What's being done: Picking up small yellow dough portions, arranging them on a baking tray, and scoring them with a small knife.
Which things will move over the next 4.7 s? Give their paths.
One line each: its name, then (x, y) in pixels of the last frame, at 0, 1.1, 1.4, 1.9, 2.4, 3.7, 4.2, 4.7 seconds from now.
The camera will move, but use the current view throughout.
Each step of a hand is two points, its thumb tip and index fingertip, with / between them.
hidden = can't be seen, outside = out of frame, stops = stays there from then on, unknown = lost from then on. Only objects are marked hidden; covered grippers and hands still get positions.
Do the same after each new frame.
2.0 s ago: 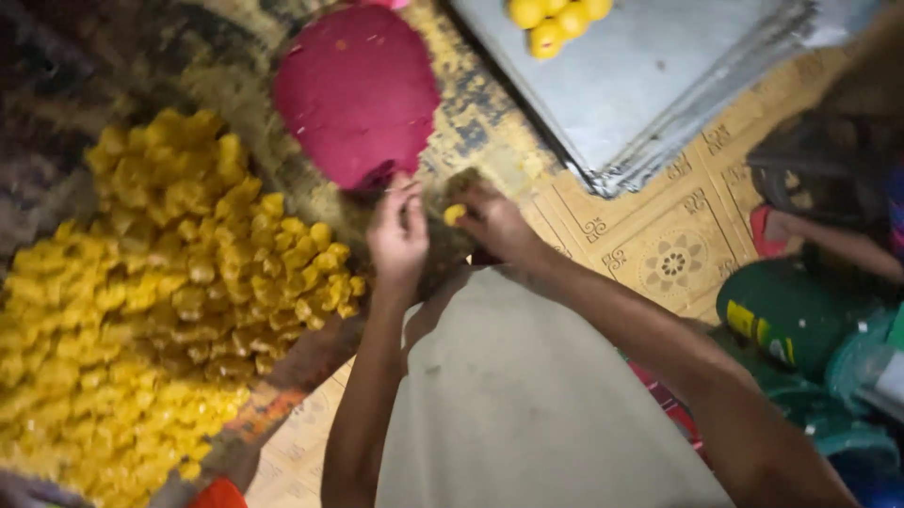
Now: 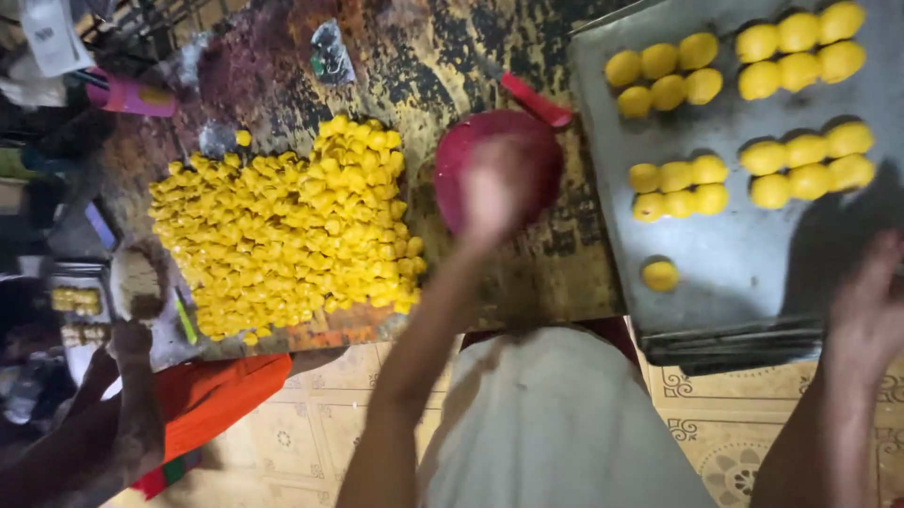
yellow dough portion: hidden (446, 307) (476, 279) (485, 304) (491, 293) (552, 312) (653, 306) (657, 307)
yellow dough portion: hidden hidden hidden hidden hidden (390, 266) (474, 322) (455, 308)
left hand: (516, 170)/(523, 154) (406, 309)/(413, 299) (445, 289)/(450, 279) (456, 316)/(462, 296) (466, 309)/(469, 288) (397, 278)/(392, 272) (468, 335)/(473, 319) (438, 319)/(440, 304)

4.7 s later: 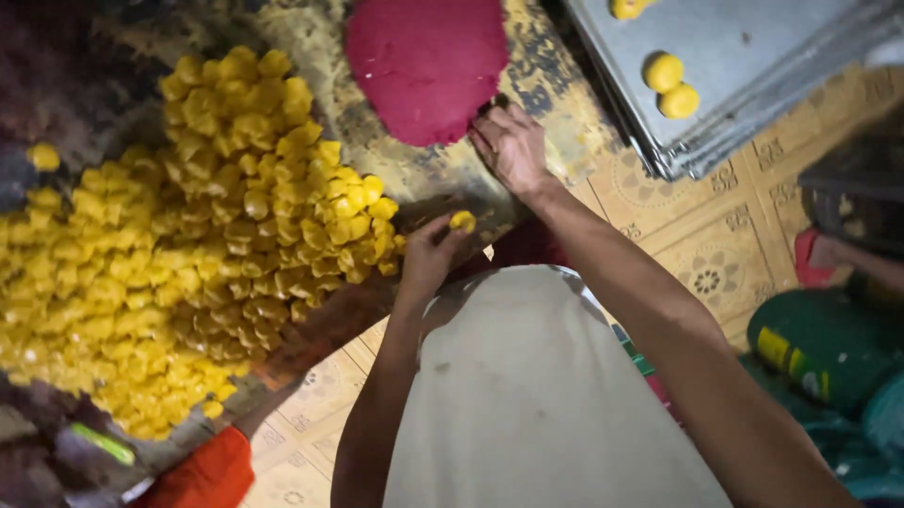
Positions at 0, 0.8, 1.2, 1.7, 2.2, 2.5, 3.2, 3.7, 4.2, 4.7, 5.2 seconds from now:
yellow dough portion: (462, 222) (493, 187) (493, 196) (507, 193) (507, 193) (545, 179) (701, 52) stops
yellow dough portion: hidden hidden hidden hidden hidden (421, 210) (497, 211) (448, 216) (470, 173) (489, 186) (500, 189)
left hand: (468, 228)/(459, 214) (502, 199)/(490, 180) (498, 200)/(491, 180) (515, 189)/(517, 182) (456, 206)/(455, 185) (435, 209)/(427, 200) (509, 216)/(498, 206) (453, 220)/(452, 216) (473, 174)/(464, 169) (486, 198)/(482, 178) (505, 190)/(507, 179)
right hand: (470, 132)/(472, 123) (493, 190)/(491, 176) (502, 204)/(497, 194) (521, 189)/(517, 182) (503, 193)/(506, 179) (566, 178)/(569, 164) (660, 100)/(643, 124) (476, 121)/(481, 122) (504, 188)/(491, 169) (487, 196)/(486, 167) (512, 190)/(505, 186)

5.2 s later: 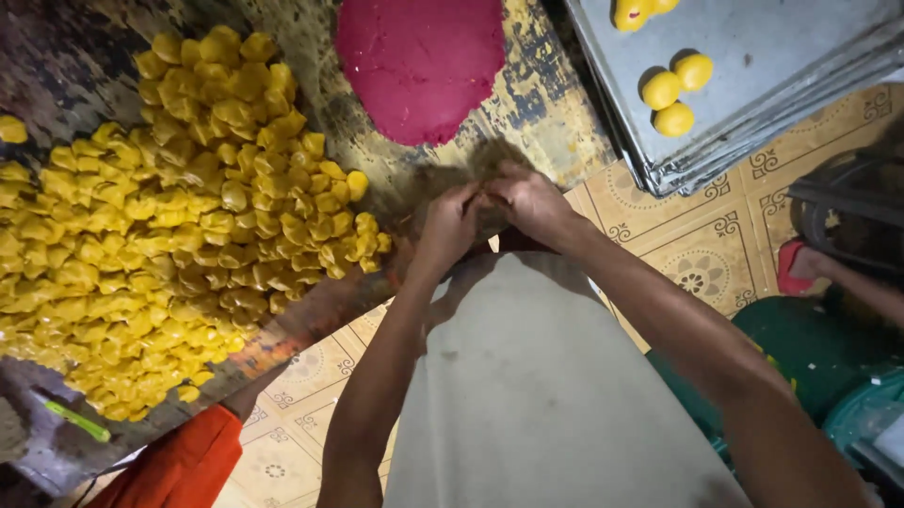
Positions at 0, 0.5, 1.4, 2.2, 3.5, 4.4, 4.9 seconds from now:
yellow dough portion: (480, 196) (486, 187) (702, 93) (706, 102) stops
yellow dough portion: hidden hidden (474, 206) (450, 217) (485, 186) (489, 201) (733, 54)
left hand: (484, 199)/(487, 188) (493, 234)/(492, 186) (495, 198)/(499, 185) (451, 226)/(449, 219) (490, 198)/(489, 178) (487, 197)/(489, 168) (483, 242)/(489, 226)
right hand: (491, 201)/(484, 195) (492, 198)/(486, 186) (732, 109)/(753, 88) (484, 111)/(482, 114) (492, 190)/(488, 186) (503, 206)/(506, 197) (750, 83)/(761, 55)

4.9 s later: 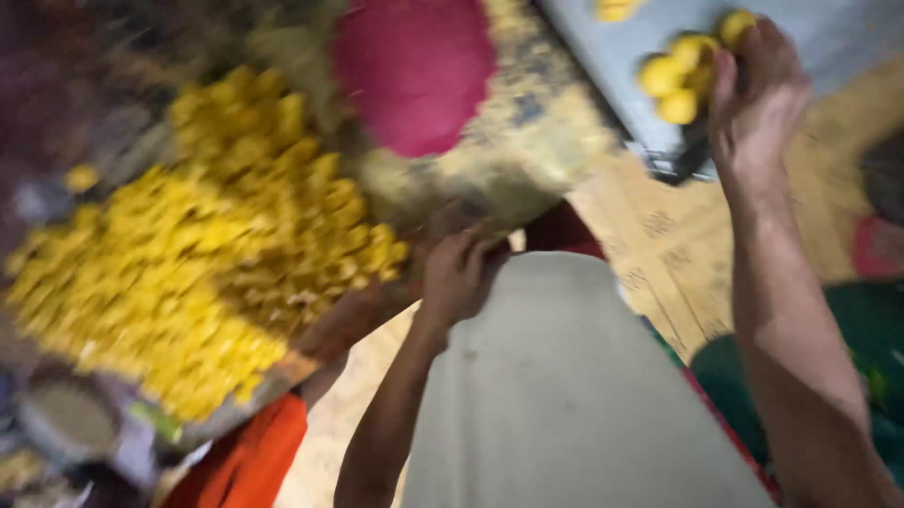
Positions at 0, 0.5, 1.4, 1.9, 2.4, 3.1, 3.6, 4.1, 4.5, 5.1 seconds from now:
yellow dough portion: hidden (373, 242) (460, 187) (475, 199) (488, 203) (489, 203) (712, 96) (743, 71) stops
yellow dough portion: hidden hidden hidden hidden hidden hidden (440, 235) (469, 220) (438, 244) (446, 187)
left hand: (477, 246)/(484, 229) (368, 257)/(354, 247) (443, 195)/(439, 188) (463, 221)/(457, 199) (480, 205)/(482, 194) (449, 223)/(452, 208) (445, 242)/(441, 237) (474, 224)/(474, 208) (447, 252)/(444, 244) (445, 189)/(441, 181)
right hand: (732, 63)/(741, 32) (495, 191)/(491, 184) (464, 210)/(445, 196) (456, 224)/(448, 200) (487, 210)/(480, 202) (481, 206)/(481, 192) (741, 102)/(741, 90) (699, 118)/(697, 97) (432, 163)/(431, 153) (462, 221)/(448, 204)

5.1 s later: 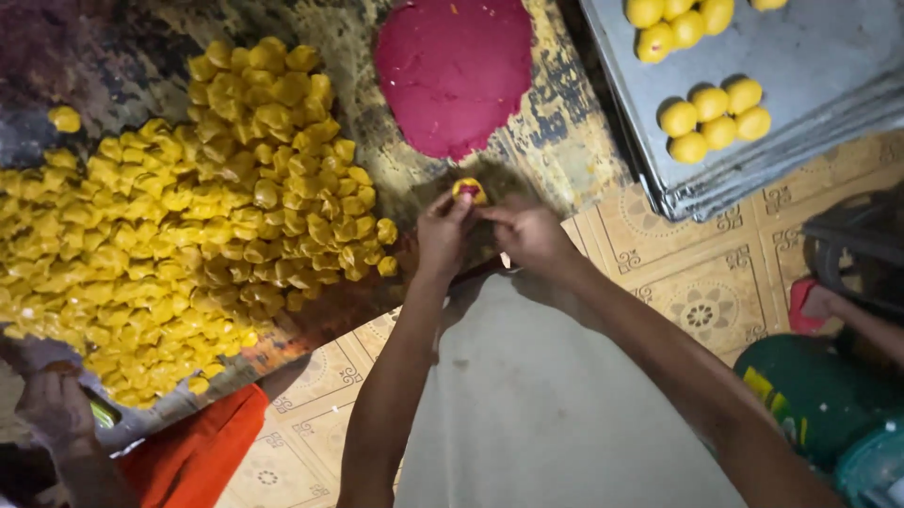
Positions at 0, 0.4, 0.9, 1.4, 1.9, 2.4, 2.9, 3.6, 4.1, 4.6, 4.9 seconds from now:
yellow dough portion: (468, 190) (483, 216) (499, 206) (520, 200) (519, 220) (789, 72) stops
yellow dough portion: hidden hidden hidden hidden hidden hidden (493, 246) (466, 188) (486, 216) (498, 203) (507, 215)
left hand: (470, 191)/(464, 184) (487, 220)/(486, 201) (503, 219)/(503, 200) (539, 237)/(536, 198) (445, 227)/(436, 211) (445, 236)/(435, 234) (503, 262)/(496, 243) (477, 196)/(469, 185) (489, 221)/(485, 203) (503, 213)/(500, 196) (510, 217)/(512, 206)
right hand: (491, 222)/(480, 204) (488, 227)/(490, 209) (508, 216)/(501, 197) (522, 214)/(518, 205) (536, 228)/(540, 221) (815, 102)/(840, 79) (507, 172)/(507, 163) (488, 214)/(477, 195) (491, 223)/(492, 205) (508, 213)/(504, 205) (515, 213)/(518, 212)

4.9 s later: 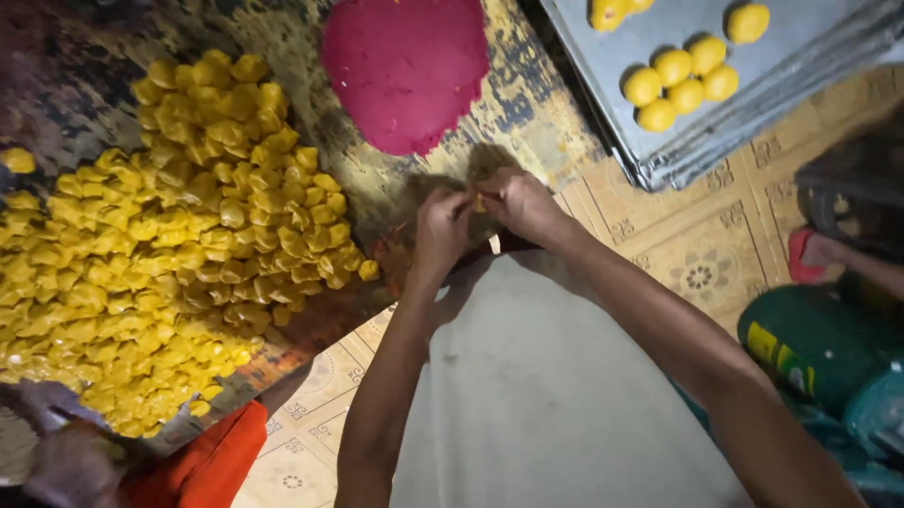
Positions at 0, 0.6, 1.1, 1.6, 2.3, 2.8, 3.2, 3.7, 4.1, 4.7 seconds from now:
yellow dough portion: (477, 203) (468, 201) (767, 49) (749, 58) stops
yellow dough portion: hidden hidden hidden hidden (217, 140) (405, 217) (436, 209) (448, 200) (468, 188) (465, 201)
left hand: (476, 207)/(476, 196) (443, 194)/(442, 166) (480, 208)/(483, 191) (281, 140)/(278, 123) (236, 138)/(223, 131) (419, 217)/(409, 202) (446, 217)/(441, 193) (457, 205)/(451, 186) (470, 201)/(471, 181) (481, 241)/(473, 197)
right hand: (482, 202)/(485, 201) (470, 204)/(473, 186) (803, 56)/(793, 67) (705, 126)/(687, 122) (451, 134)/(448, 119) (443, 192)/(445, 184) (436, 206)/(454, 181) (457, 208)/(448, 191) (476, 192)/(472, 182) (477, 204)/(474, 194)

